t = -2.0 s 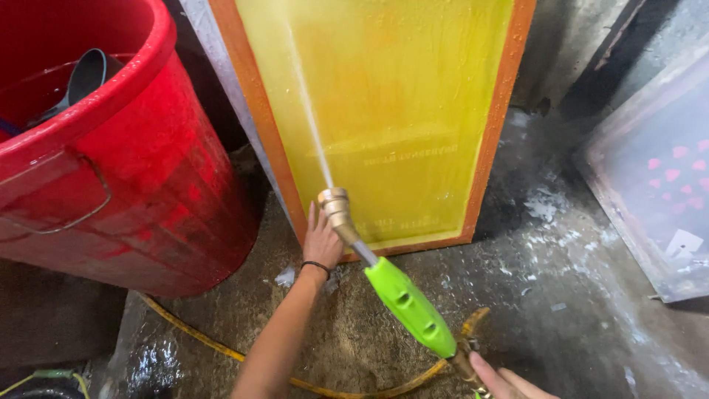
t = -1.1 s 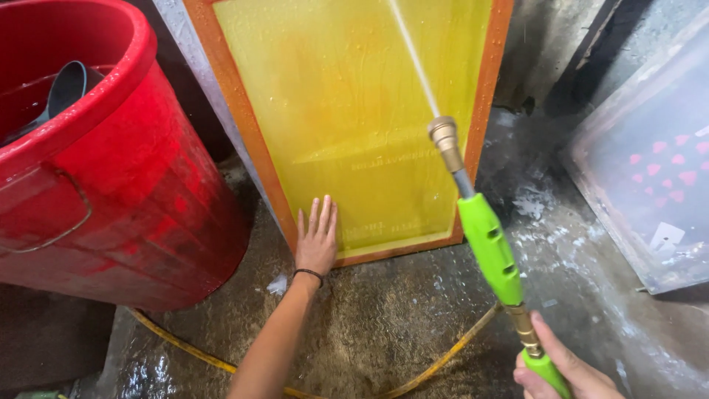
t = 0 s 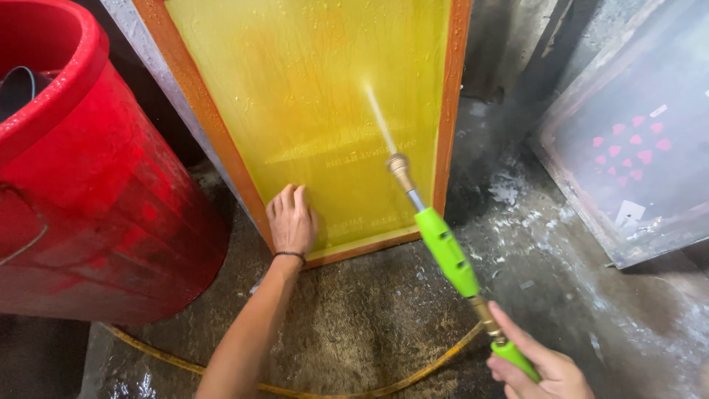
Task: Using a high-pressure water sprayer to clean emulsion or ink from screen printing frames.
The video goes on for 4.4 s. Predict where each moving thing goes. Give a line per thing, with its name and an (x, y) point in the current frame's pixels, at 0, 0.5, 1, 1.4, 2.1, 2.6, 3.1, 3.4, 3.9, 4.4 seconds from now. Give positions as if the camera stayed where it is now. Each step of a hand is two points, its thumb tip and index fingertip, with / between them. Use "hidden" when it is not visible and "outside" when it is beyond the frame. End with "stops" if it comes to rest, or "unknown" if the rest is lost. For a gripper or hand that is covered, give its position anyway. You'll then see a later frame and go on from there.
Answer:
green and brass spray wand with hose: (454, 266) (376, 265) (347, 271) (374, 280) (399, 207) (394, 157) (414, 164) (415, 175) (418, 202) (427, 211)
yellow mesh screen with orange frame: (330, 113) (330, 113) (330, 113) (330, 113) (330, 113) (330, 113) (330, 113) (327, 122) (326, 134) (334, 124)
left hand: (306, 208)/(303, 190) (234, 127)/(236, 145) (277, 144)/(264, 149) (211, 139)/(211, 139) (387, 185)/(402, 176) (389, 121)/(394, 144) (202, 112)/(180, 117) (215, 111)/(192, 116) (180, 102)/(208, 128) (186, 98)/(214, 116)
right hand: (492, 371)/(501, 310) (423, 343)/(420, 297) (400, 343)/(396, 290) (427, 345)/(417, 296) (438, 271)/(430, 248) (410, 210)/(407, 168) (423, 203)/(422, 167) (419, 212)/(421, 175) (424, 239)/(425, 202) (435, 249)/(425, 225)

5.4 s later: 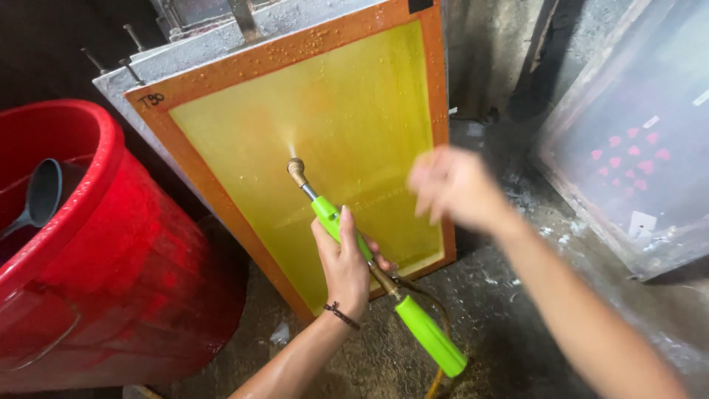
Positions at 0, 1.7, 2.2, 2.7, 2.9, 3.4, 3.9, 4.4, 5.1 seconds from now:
green and brass spray wand with hose: (363, 253) (377, 244) (384, 238) (409, 221) (425, 190) (362, 174) (358, 163) (428, 106) (457, 115)
yellow mesh screen with orange frame: (330, 166) outside outside (628, 130) (600, 135) stops
grey mesh screen with pink squares: (138, 122) (138, 122) (138, 122) (138, 122) (138, 122) (138, 122) (138, 122) (306, 151) (307, 151)
left hand: (346, 211)/(346, 222) (373, 205)/(364, 211) (380, 205)/(372, 205) (395, 185)/(391, 194) (418, 153)/(401, 164) (338, 123)/(347, 130) (329, 124)/(350, 116) (217, 177)/(200, 179) (233, 187)/(216, 199)
right hand: (414, 186)/(414, 177) outside outside (654, 191)/(651, 184) (508, 274)/(495, 237) (388, 255)/(393, 212) (384, 223)/(380, 176) (448, 162)/(449, 120) (481, 172)/(478, 124)

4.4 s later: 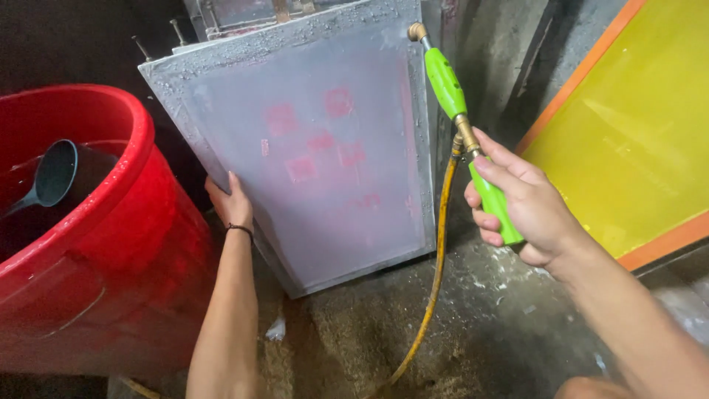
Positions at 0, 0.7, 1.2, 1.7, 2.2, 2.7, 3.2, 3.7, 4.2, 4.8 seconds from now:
green and brass spray wand with hose: (458, 113) (483, 122) (477, 145) (457, 167) (383, 200) (411, 193) (433, 195) (430, 192) (355, 186) (326, 187)
grey mesh screen with pink squares: (319, 153) (317, 152) (327, 159) (348, 154) (340, 157) stops
left hand: (230, 173)/(211, 174) (244, 185)/(225, 195) (223, 189)/(243, 202) (248, 179)/(245, 180) (240, 189)/(228, 190) (388, 133)/(381, 145) (433, 144)/(411, 141) (420, 148)/(403, 144) (340, 144)/(327, 146) (310, 141)/(301, 138)
right hand: (476, 164)/(472, 127) (506, 174)/(500, 132) (512, 203)/(494, 157) (500, 229)/(475, 188) (435, 266)/(409, 220) (451, 265)/(463, 243) (498, 261)/(478, 275) (468, 263)/(451, 262) (396, 252)/(389, 248) (363, 249)/(355, 237)

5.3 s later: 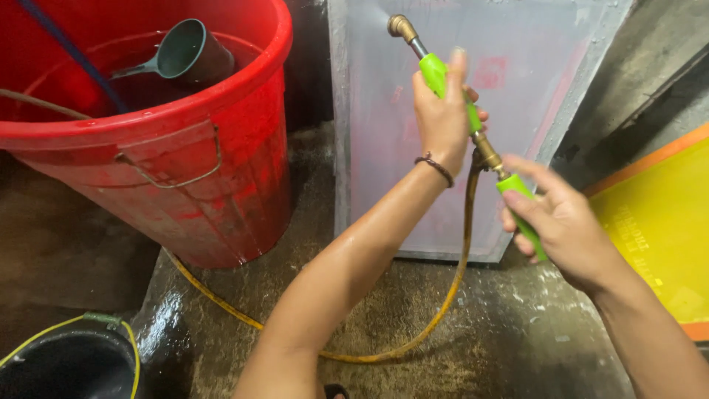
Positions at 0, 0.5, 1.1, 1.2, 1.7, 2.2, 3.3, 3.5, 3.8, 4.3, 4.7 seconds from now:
green and brass spray wand with hose: (474, 130) (535, 143) (597, 149) (641, 136) (672, 130) (659, 137) (640, 187) (630, 193) (622, 205) (620, 223) (587, 222)
left hand: (451, 60)/(448, 75) (353, 118)/(357, 133) (400, 149)/(402, 117) (397, 152)/(398, 116) (383, 164)/(386, 123) (382, 164)/(386, 122) (381, 164)/(387, 122) (380, 164)/(387, 123) (380, 162)/(382, 121) (354, 161)/(344, 117) (348, 161)/(330, 122)
right hand: (507, 194)/(501, 164) (538, 218)/(548, 180) (613, 214)/(618, 172) (634, 210)/(641, 168) (676, 202)/(679, 163) (674, 206)/(677, 168) (652, 258)/(656, 221) (641, 265)/(646, 228) (640, 273)/(644, 237) (630, 294)/(634, 259) (614, 292)/(611, 256)

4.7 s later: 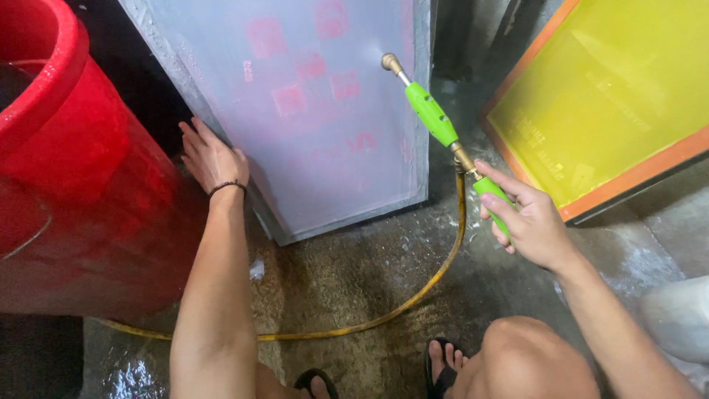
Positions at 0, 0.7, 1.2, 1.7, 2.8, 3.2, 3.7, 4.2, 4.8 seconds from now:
green and brass spray wand with hose: (451, 142) (412, 170) (412, 163) (406, 147) (401, 148) (393, 150) (392, 157) (392, 163) (385, 164)
left hand: (234, 155)/(193, 121) (237, 156)/(195, 121) (233, 154)/(193, 122) (237, 154)/(194, 122) (256, 89)/(246, 64) (237, 92)/(245, 65) (238, 113)/(242, 106) (246, 88)/(217, 89) (248, 81)/(215, 90)
right hand: (488, 199)/(479, 166) (461, 215)/(446, 185) (457, 210)/(442, 175) (455, 204)/(441, 164) (453, 205)/(440, 164) (443, 203)/(431, 166) (442, 209)/(429, 171) (441, 212)/(428, 174) (438, 214)/(425, 174)

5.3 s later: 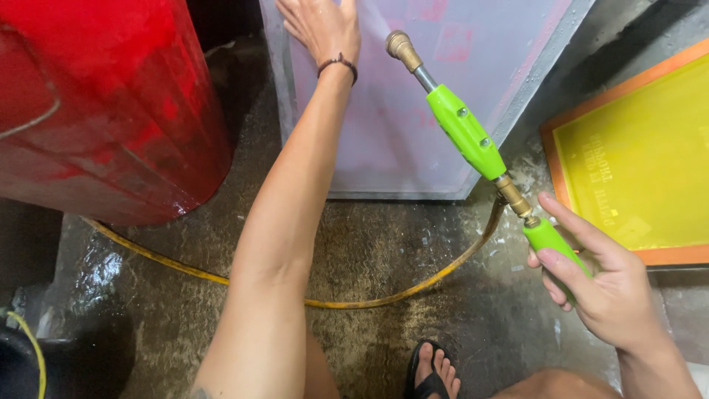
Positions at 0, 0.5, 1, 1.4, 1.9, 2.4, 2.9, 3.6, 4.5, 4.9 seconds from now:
green and brass spray wand with hose: (498, 173) (506, 175) (528, 161) (513, 164) (460, 194) (452, 196) (460, 201) (488, 192) (431, 253) (428, 254)
left hand: outside outside outside (251, 66)/(246, 79) (231, 107)/(249, 102) (243, 99)/(247, 94) (231, 98)/(248, 89) (227, 96)/(243, 89) (246, 83)/(238, 100) (225, 100)/(246, 106)
right hand: (547, 255)/(546, 198) (553, 259)/(555, 200) (565, 257)/(567, 204) (554, 261)/(556, 208) (518, 276)/(509, 226) (508, 273)/(495, 227) (513, 273)/(501, 231) (535, 269)/(529, 228) (493, 306)/(472, 271) (485, 306)/(464, 271)

